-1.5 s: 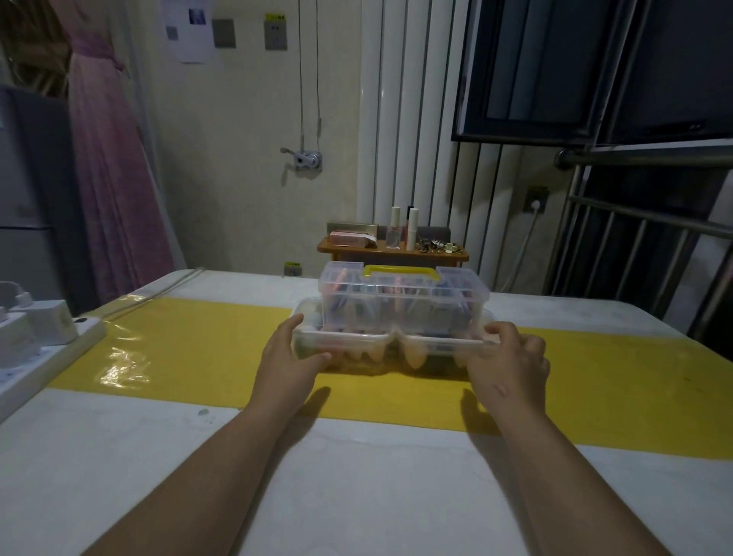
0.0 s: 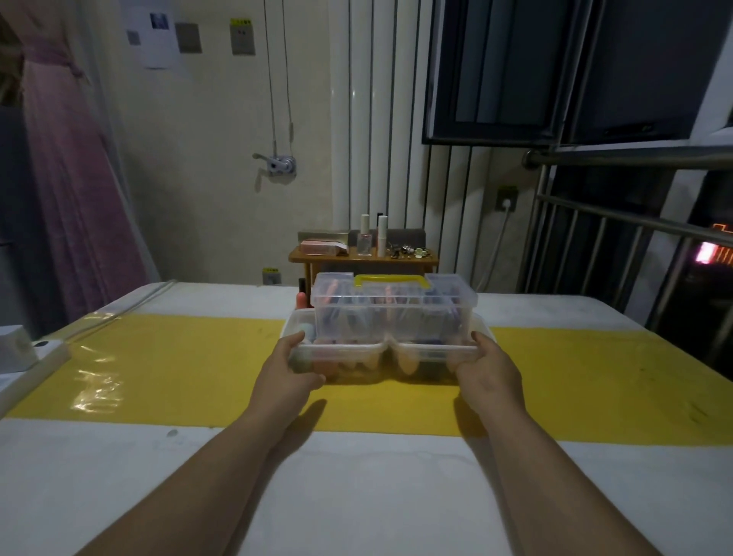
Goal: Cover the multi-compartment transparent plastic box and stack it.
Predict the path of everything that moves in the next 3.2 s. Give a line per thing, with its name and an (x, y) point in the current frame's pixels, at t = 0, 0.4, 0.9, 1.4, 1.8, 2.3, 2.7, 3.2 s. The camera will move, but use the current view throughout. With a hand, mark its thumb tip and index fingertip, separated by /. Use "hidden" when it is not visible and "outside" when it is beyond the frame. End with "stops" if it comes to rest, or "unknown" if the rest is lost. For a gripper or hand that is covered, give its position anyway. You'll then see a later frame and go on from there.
clear compartment box with yellow handle: (393, 307) (421, 306) (463, 305) (507, 306) (526, 306) stops
clear plastic tub with white rim: (336, 354) (362, 352) (403, 349) (446, 348) (466, 347) (472, 347) stops
clear plastic tub with white rim: (440, 357) (467, 355) (507, 356) (551, 357) (570, 359) stops
left hand: (322, 376)/(305, 331) (350, 375)/(335, 330) (389, 372)/(376, 330) (429, 372)/(419, 328) (449, 372)/(438, 328) (458, 374)/(445, 326) (462, 374)/(443, 323) (468, 365)/(445, 321)
right hand: (457, 340)/(469, 328) (485, 336)/(491, 332) (526, 343)/(539, 330) (574, 343)/(589, 332) (601, 343)/(605, 335) (604, 361)/(615, 335) (603, 371)/(614, 334) (604, 378)/(608, 334)

